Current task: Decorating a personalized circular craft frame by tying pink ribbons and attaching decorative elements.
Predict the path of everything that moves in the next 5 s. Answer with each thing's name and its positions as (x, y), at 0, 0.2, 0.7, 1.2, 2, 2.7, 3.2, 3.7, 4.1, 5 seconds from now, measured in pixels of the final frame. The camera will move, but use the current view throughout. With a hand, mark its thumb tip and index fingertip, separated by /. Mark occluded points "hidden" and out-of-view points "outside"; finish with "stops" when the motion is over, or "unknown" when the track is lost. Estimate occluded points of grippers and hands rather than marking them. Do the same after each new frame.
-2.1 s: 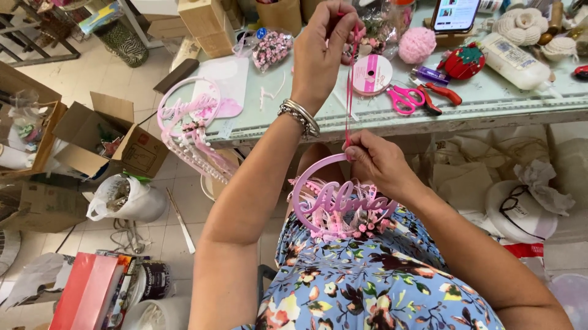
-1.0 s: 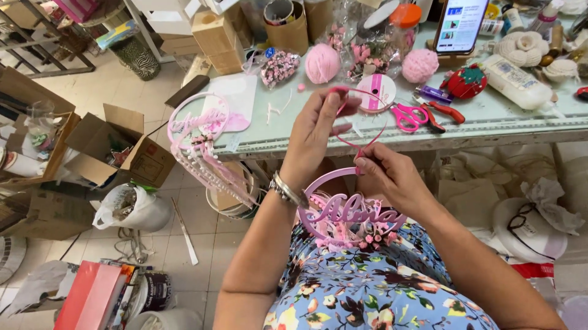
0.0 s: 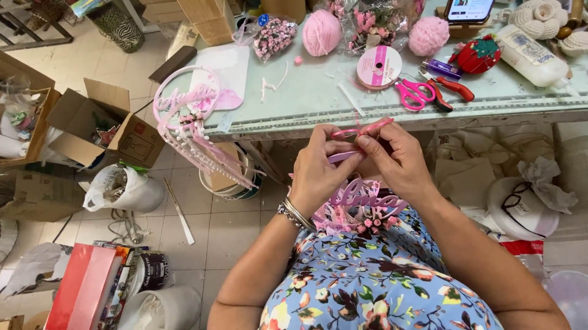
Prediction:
thin dark pink ribbon: (360, 131) (368, 131) (367, 131) (365, 131) (362, 173) (371, 184) (374, 190) (381, 191) stops
left hand: (359, 157)/(342, 136) (360, 156)/(340, 133) (359, 161)/(343, 137) (353, 156)/(340, 132) (361, 188)/(359, 166) (365, 187)/(367, 185) (371, 191)/(369, 189) (375, 194)/(377, 190) stops
right hand: (361, 136)/(359, 143) (371, 134)/(367, 141) (367, 138)/(362, 141) (368, 138)/(362, 142) (370, 173)/(363, 180) (382, 187)/(372, 184) (378, 188)/(375, 186) (388, 183)/(382, 188) (387, 191)/(388, 186) (384, 187)/(384, 190)

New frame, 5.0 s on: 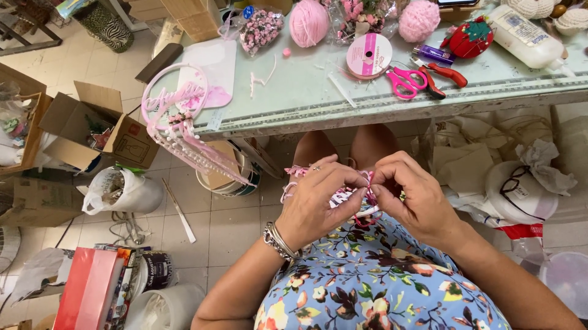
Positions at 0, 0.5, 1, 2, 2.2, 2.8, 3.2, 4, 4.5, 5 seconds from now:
pink name hoop with flowers and trims: (349, 196) (358, 198) (360, 205) (359, 207) (358, 207) (353, 198) (355, 197) (360, 202) (356, 200) (351, 195)
left hand: (364, 191)/(365, 185) (362, 183)/(364, 183) (362, 183)/(366, 182) (362, 182)/(363, 180) (361, 181)/(363, 180) (363, 179)/(367, 179) (355, 175)/(359, 175) (366, 178)/(369, 177) stops

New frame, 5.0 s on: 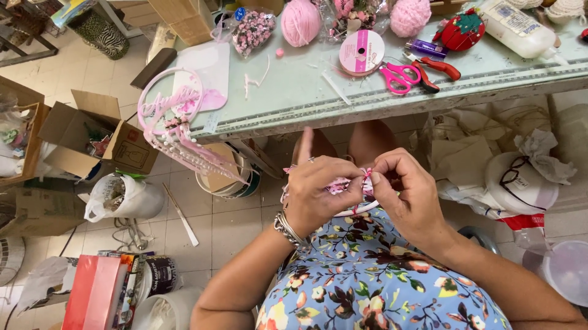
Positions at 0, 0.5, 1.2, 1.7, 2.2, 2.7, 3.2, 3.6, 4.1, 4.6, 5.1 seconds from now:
pink name hoop with flowers and trims: (347, 191) (347, 190) (342, 182) (338, 179) (340, 191) (351, 191) stops
thin dark pink ribbon: (367, 178) (369, 180) (376, 175) (360, 178) (345, 179) (364, 177) (374, 169) (365, 174) (362, 172) (364, 163) (352, 170)
left hand: (360, 175)/(361, 174) (367, 175)/(368, 170) (371, 211)/(376, 189) (360, 196)/(369, 198) (352, 152)/(370, 149) (347, 179)/(368, 161) (375, 186)/(381, 175) (369, 178)/(375, 171) (369, 188)/(372, 177) (360, 179)/(366, 174) (361, 174)/(368, 164)
right hand: (376, 172)/(375, 176) (377, 171)/(376, 178) (388, 160)/(387, 167) (379, 173)/(361, 170) (347, 209)/(338, 210) (359, 184)/(352, 185) (366, 167)/(358, 176) (370, 167)/(361, 173) (369, 171)/(362, 164) (389, 144)/(368, 138) (365, 163)/(360, 161)

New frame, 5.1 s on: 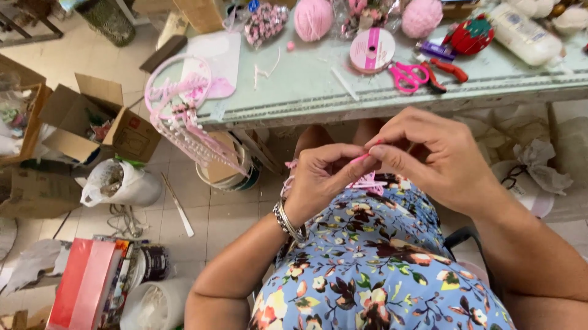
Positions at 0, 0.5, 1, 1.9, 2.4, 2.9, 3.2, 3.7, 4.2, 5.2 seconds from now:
thin dark pink ribbon: (361, 159) (361, 162) (358, 154) (372, 138) (375, 144) (379, 155) (392, 173) (392, 180) (390, 174) (374, 157)
left hand: (369, 163)/(376, 155) (362, 161)/(368, 151) (360, 154)/(368, 146) (365, 156)/(374, 145) (370, 164)/(377, 154) (369, 161)/(376, 153) (372, 177)/(375, 162) (373, 184)/(378, 168) (373, 184)/(379, 165) (369, 160)/(370, 154)
right hand: (375, 152)/(369, 150) (377, 152)/(375, 146) (369, 162)/(370, 149) (369, 149)/(374, 143) (372, 149)/(381, 135) (406, 137)/(393, 137) (402, 150)/(393, 180) (398, 169)/(408, 189) (394, 171)/(404, 187) (385, 160)/(378, 162)

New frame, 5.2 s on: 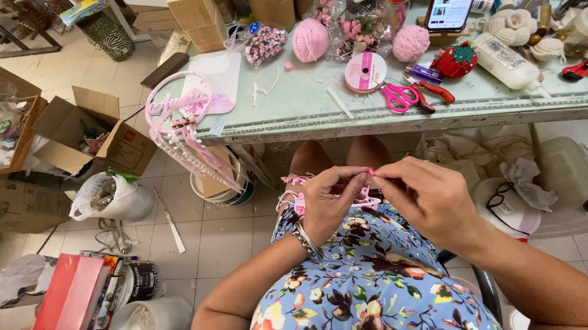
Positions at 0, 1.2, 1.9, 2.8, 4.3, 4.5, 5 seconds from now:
thin dark pink ribbon: (370, 171) (372, 153) (365, 148) (364, 155) (366, 162) (368, 164) (367, 167)
left hand: (365, 175)/(366, 169) (359, 162)/(362, 163) (362, 156)/(363, 154) (358, 157)/(361, 158) (368, 168)/(367, 169) (368, 169)/(367, 169) (368, 174)/(367, 172)
right hand: (380, 174)/(373, 176) (379, 156)/(377, 153) (367, 150)/(368, 152) (370, 155)/(369, 158) (374, 159)/(375, 153) (376, 164)/(382, 154) (377, 165)/(379, 160)

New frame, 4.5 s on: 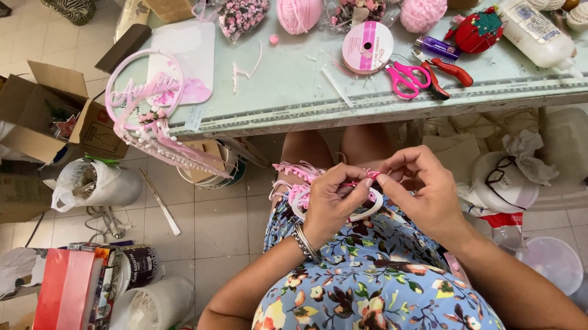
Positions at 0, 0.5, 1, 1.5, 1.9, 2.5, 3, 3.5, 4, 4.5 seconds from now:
thin dark pink ribbon: (371, 175) (370, 178) (369, 178) (367, 178) (367, 178) (369, 175) (363, 180) (364, 183) (368, 190) (368, 185)
right hand: (381, 176)/(388, 164) (382, 175)/(384, 168) (379, 176)/(389, 171) (374, 180)/(371, 175) (374, 177)/(372, 176) (380, 171)/(378, 174) (379, 170)/(376, 174) (382, 175)/(378, 176) (389, 180)/(384, 181) (377, 180)/(372, 184)

